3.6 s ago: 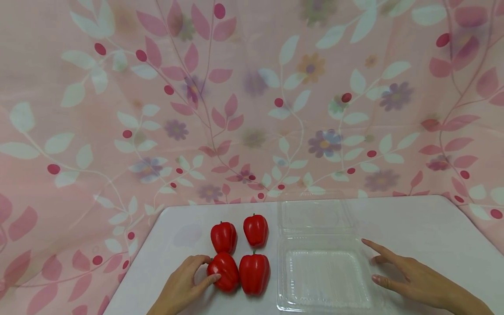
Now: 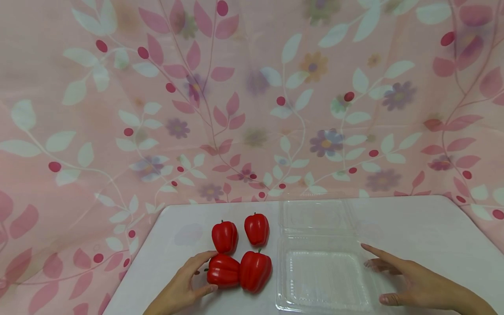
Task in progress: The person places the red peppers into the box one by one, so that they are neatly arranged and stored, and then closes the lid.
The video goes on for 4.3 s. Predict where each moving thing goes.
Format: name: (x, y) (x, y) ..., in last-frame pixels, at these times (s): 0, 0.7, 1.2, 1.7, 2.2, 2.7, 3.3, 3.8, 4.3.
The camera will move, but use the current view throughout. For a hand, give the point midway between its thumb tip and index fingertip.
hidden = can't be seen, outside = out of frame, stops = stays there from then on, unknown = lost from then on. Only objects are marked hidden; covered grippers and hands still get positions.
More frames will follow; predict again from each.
red bell pepper: (224, 271) (225, 271) (224, 272) (222, 270) (222, 267) (225, 264) (233, 262) (238, 261) (247, 257)
left hand: (215, 272) (217, 272) (216, 272) (213, 271) (213, 268) (215, 264) (221, 262) (226, 261) (236, 256)

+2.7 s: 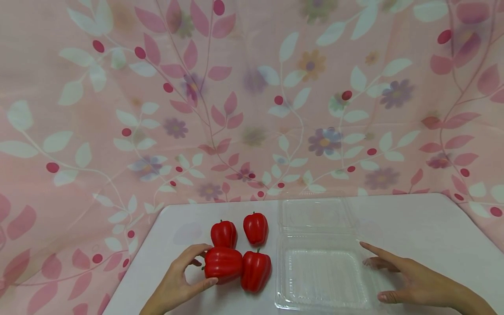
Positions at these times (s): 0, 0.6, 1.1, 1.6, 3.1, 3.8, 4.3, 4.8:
red bell pepper: (224, 263) (232, 262) (236, 260) (246, 256) (265, 254) (276, 255) (288, 260) (302, 264)
left hand: (214, 263) (220, 261) (225, 260) (234, 255) (253, 254) (265, 255) (277, 260) (291, 264)

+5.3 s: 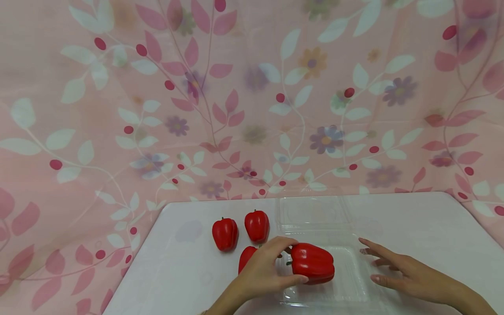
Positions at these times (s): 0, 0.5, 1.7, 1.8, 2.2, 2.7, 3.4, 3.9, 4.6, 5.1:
red bell pepper: (313, 263) (321, 267) (340, 279) (340, 280) (343, 280) (348, 280) stops
left hand: (303, 262) (312, 266) (332, 279) (333, 281) (336, 282) (341, 284) (341, 285) (333, 278) (322, 271) (313, 268)

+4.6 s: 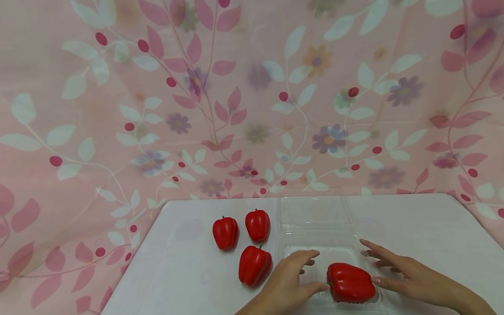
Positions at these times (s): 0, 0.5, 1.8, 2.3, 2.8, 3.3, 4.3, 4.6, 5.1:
left hand: (324, 272) (315, 269) (285, 251) (276, 249) (269, 249) (263, 253) (260, 258) stops

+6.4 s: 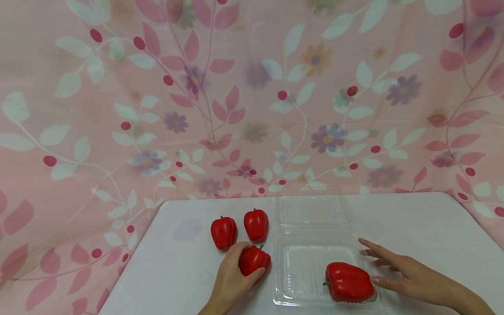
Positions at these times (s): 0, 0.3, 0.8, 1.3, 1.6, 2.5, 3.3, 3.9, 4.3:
red bell pepper: (254, 263) (253, 263) (253, 261) (252, 259) (253, 256) (259, 254) (271, 254) (278, 255) (282, 257)
left hand: (258, 260) (257, 259) (256, 258) (255, 254) (255, 252) (261, 250) (273, 251) (282, 252) (286, 253)

